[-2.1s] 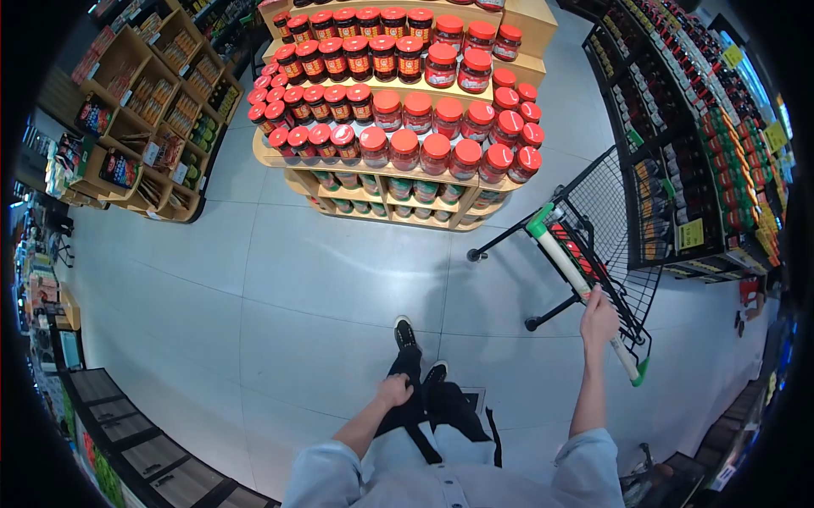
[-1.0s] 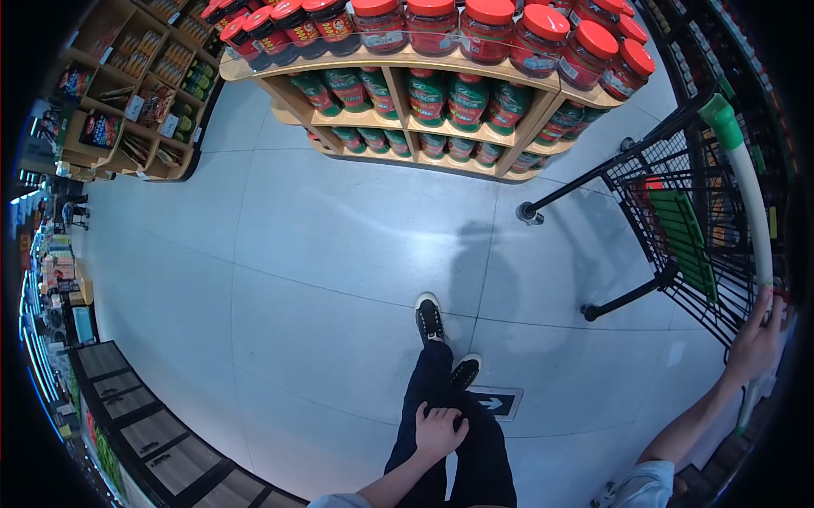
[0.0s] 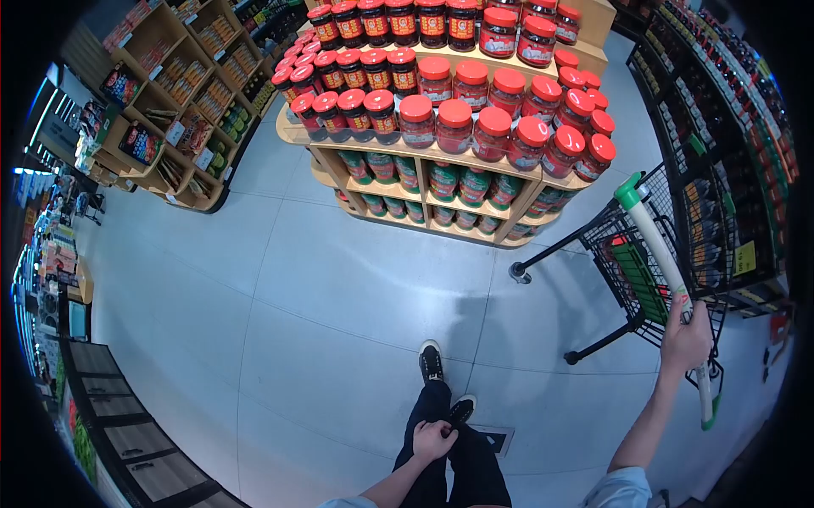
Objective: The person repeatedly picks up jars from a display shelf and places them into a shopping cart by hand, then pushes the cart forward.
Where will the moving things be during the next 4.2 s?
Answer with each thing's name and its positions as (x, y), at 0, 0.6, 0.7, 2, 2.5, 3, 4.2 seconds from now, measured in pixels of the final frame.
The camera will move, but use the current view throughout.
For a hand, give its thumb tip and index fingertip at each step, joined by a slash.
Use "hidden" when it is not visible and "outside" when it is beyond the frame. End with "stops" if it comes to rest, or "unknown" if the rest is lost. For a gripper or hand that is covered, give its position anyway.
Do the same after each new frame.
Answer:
black wire shopping cart with green trim: (655, 260) (665, 247) (666, 249) (673, 235) (666, 234) (669, 229) (673, 232)
left hand: (455, 431)/(448, 429) (440, 420)/(436, 415) (441, 416)/(438, 412) (415, 340)/(411, 343) (450, 286)/(446, 293) (570, 13)/(558, 13) outside
right hand: (679, 293)/(689, 318) (674, 293)/(689, 313) (674, 293)/(689, 314) (696, 268)/(687, 293) (686, 267)/(680, 292) (688, 260)/(685, 287) (715, 225)/(721, 232)

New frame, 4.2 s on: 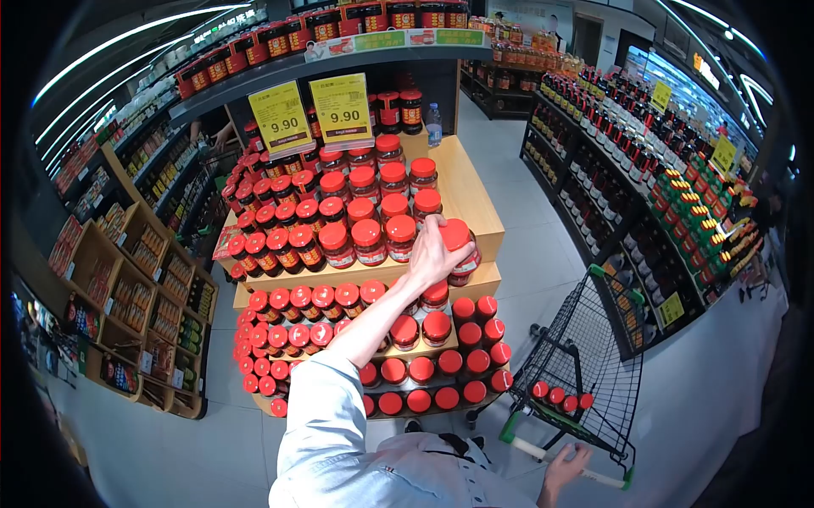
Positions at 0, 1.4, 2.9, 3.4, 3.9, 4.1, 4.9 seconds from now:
red-lidded chili paste jar: (459, 250) (549, 383) (563, 393) (559, 401) (576, 386) stops
left hand: (470, 247)/(441, 223) (592, 360)/(593, 355) (542, 435)/(541, 426) (550, 428)/(546, 421) (548, 433)/(544, 433) (545, 438)/(540, 435) (417, 237)/(395, 211)
right hand: (570, 448)/(577, 447) (607, 396)/(575, 385) (580, 383)/(594, 374) (570, 394)/(578, 383) (585, 386)/(586, 382) (580, 400)/(581, 397) (532, 432)/(532, 436)

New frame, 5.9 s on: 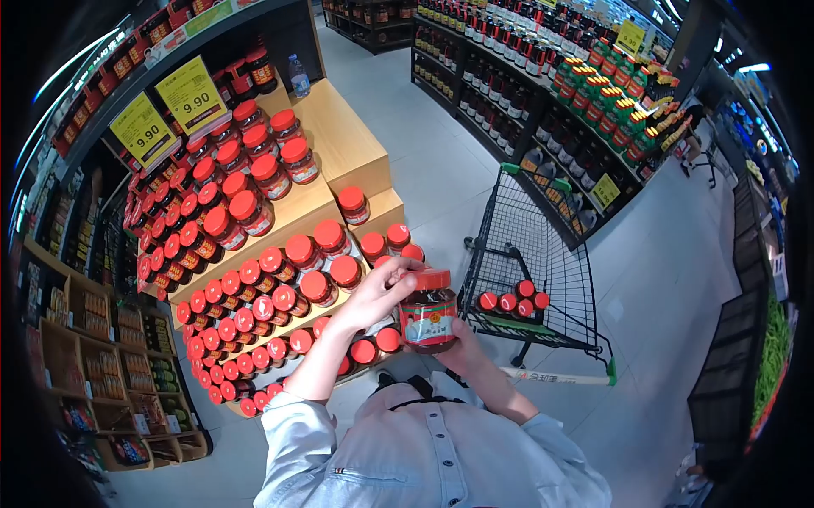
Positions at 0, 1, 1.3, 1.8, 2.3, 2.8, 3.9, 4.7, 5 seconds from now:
red-lidded chili paste jar: (429, 311) (491, 305) (499, 304) (512, 349) (527, 279) (506, 277) hidden (504, 282) (504, 282)
left hand: (422, 290)/(418, 269) (476, 311)/(479, 303) (479, 307)/(488, 304) (516, 379)/(504, 336) (497, 351)/(490, 349) (491, 347)/(487, 345) (495, 348)/(490, 337) (257, 213)/(233, 196) (259, 205)/(233, 194)
right hand: (450, 321)/(420, 302) (536, 297)/(479, 307) (543, 304)/(497, 300) (531, 355)/(527, 321) (528, 283)/(541, 274) (503, 286)/(509, 267) (613, 228)/(549, 238) unknown

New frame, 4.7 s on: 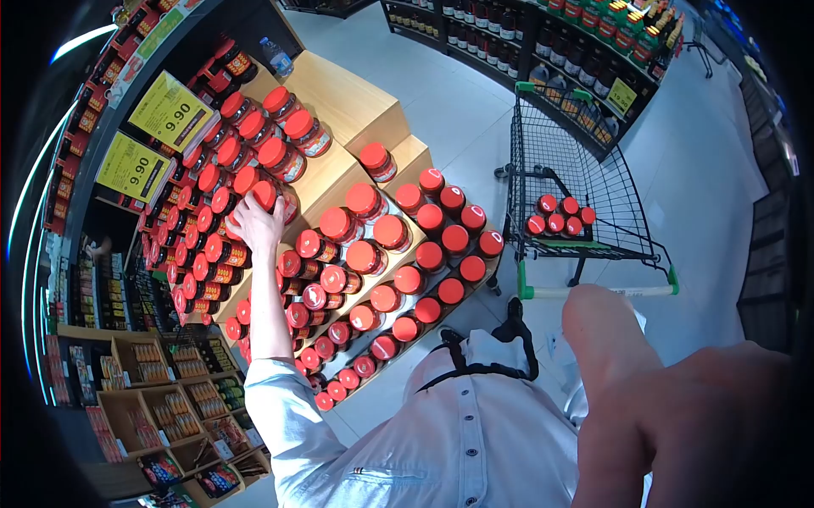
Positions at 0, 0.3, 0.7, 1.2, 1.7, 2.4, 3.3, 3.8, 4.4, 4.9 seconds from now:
red-lidded chili paste jar: (275, 201) (275, 201) (272, 201) (392, 255) (434, 256) (508, 241) (538, 240) (556, 273) (571, 194) (528, 198)
left hand: (279, 200)/(248, 193) (278, 192)/(246, 190) (278, 193)/(246, 196) (378, 235)/(356, 218) (402, 271)/(415, 250) (505, 259)/(495, 233) (575, 268)/(522, 238) (582, 299)/(545, 255) (578, 274)/(567, 270) (569, 274)/(564, 271)

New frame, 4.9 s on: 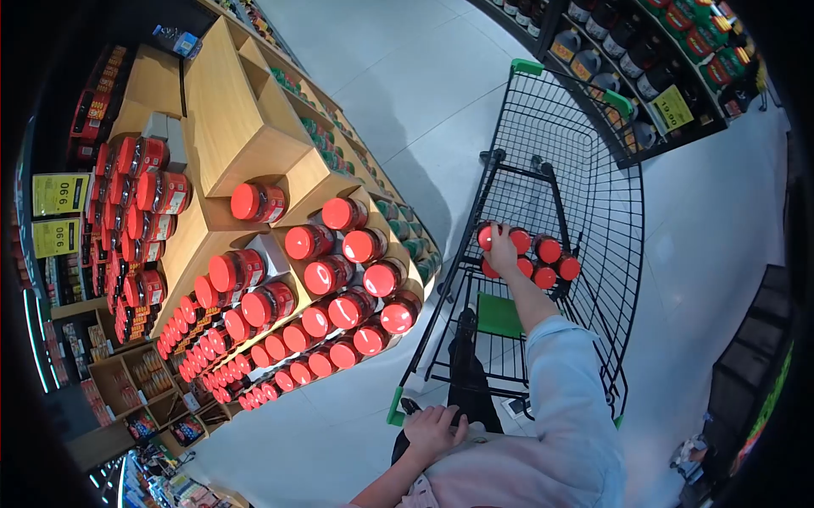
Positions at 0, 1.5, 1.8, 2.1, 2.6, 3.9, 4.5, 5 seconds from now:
red-lidded chili paste jar: (144, 290) (144, 290) (143, 289) (143, 289) (211, 424) (355, 478) (353, 483) (471, 468)
left hand: (461, 415)/(456, 410) (198, 369)/(185, 358) (134, 296)/(117, 294) (137, 296)/(117, 296) (182, 442)/(160, 413) outside/(325, 467) outside/(373, 473) (461, 489)/(472, 443)
right hand: (488, 252)/(494, 224) (438, 435)/(447, 431) (413, 447)/(421, 444) (393, 460)/(400, 457) (237, 485)/(227, 436) outside/(352, 471) outside/(391, 504) outside/(483, 469)

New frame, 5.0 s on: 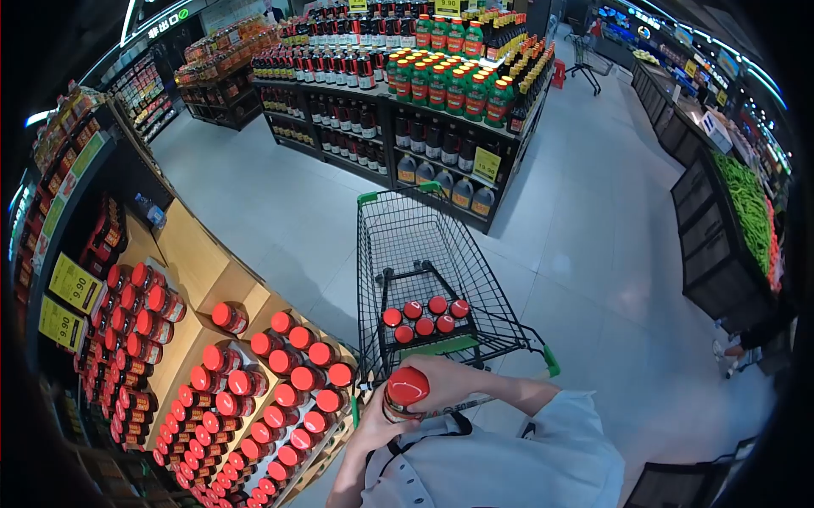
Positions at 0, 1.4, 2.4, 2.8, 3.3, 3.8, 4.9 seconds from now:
black wire shopping cart with green trim: (426, 282) (419, 282) (406, 298) (417, 322) (413, 337) (353, 353) (353, 353)
red-lidded chili paste jar: (406, 395) (385, 292) stops
red-lidded chili paste jar: (247, 382) (247, 382) (247, 382) (247, 382) (245, 392) (297, 429) (328, 445)
left hand: (418, 426)/(401, 385) (397, 401)/(389, 400) (277, 398)/(257, 391) (251, 384)/(222, 375) (247, 399)/(223, 386) (269, 423)/(273, 402) (325, 477)/(320, 435)
right hand: (412, 411)/(399, 373) (388, 301)/(387, 283) (401, 407)/(403, 398) (379, 441)/(386, 433) (349, 447)/(352, 439) (314, 451)/(306, 426) (336, 473)/(342, 447)

